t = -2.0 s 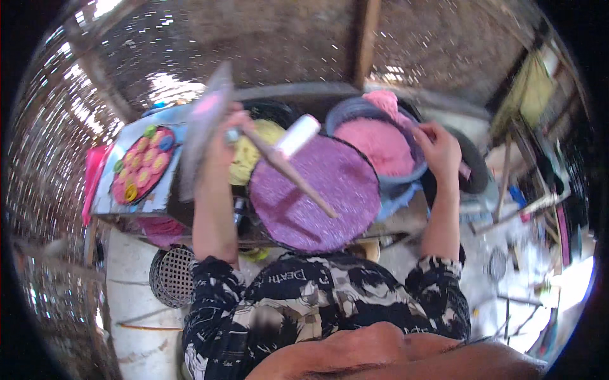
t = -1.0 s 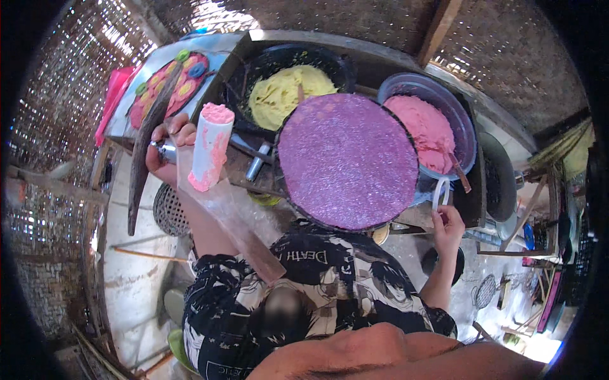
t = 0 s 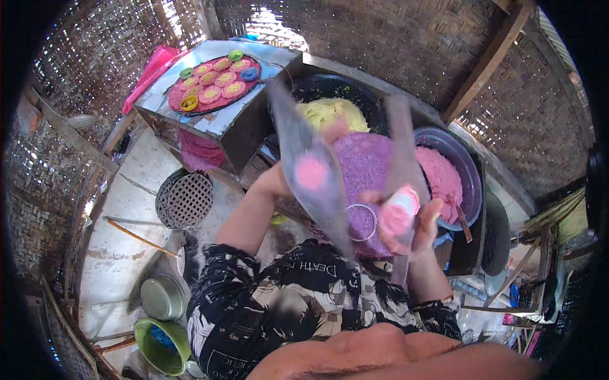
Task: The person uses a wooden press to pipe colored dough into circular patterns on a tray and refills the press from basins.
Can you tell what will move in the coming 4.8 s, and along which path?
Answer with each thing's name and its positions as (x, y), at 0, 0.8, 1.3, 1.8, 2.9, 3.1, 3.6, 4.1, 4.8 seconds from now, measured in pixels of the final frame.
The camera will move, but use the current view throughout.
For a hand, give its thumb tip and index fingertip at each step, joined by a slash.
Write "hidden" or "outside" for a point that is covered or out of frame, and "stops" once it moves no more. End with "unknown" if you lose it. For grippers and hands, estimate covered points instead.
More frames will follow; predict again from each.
wooden dough press: (319, 180) (371, 200) (387, 219) (393, 205) (375, 207) (369, 184) (307, 172) (267, 174) (270, 173)
left hand: (336, 169)/(342, 132) (368, 227)/(370, 208) (351, 159)/(398, 101) (332, 129)/(363, 134) (317, 130)/(342, 142) (308, 108)/(349, 111) (326, 173)/(329, 166) (299, 172)/(301, 165) (303, 177)/(304, 169)
right hand: (447, 203)/(369, 196) (364, 255)/(390, 205) (446, 235)/(387, 251) (427, 216)/(405, 239) (404, 226)/(397, 242) (398, 212)/(393, 208) (384, 218)/(388, 218) (382, 220)/(385, 221) (379, 224)/(384, 224)

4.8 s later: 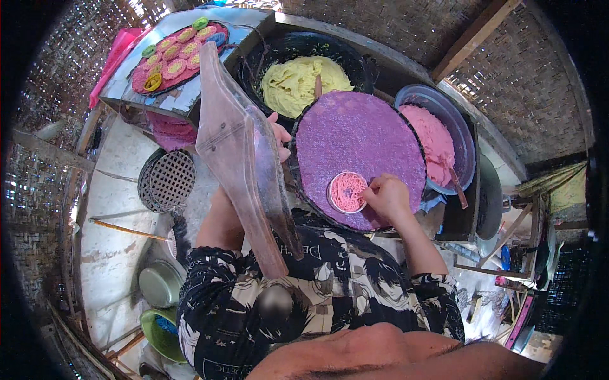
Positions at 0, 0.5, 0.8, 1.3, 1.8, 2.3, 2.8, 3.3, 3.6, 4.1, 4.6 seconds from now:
wooden dough press: (238, 152) (239, 154) (239, 155) (231, 154) (231, 158) (232, 159) (297, 125) (350, 142) (354, 143) (333, 127) (342, 148)
white ring mold: (348, 192) (351, 189) (351, 184) (329, 150) (329, 158) (327, 159) stops
left hand: (276, 153)/(277, 142) (271, 152)/(278, 144) (290, 156)/(282, 140) (272, 153)/(269, 148) (279, 162)/(272, 146) (282, 161)/(277, 146) (301, 147)/(299, 124) (268, 61)/(311, 57) (271, 76)/(303, 73) (249, 64)/(278, 63) (265, 83)/(286, 99)
right hand: (369, 192)/(374, 191) (371, 188)/(378, 187) (374, 182)/(380, 181) (350, 148)/(357, 148) (351, 155)/(356, 154) (348, 156)/(354, 155) (354, 164)/(347, 161) (389, 145)/(370, 169) (392, 144)/(382, 170) (370, 135)/(373, 159) (379, 157)/(383, 181)

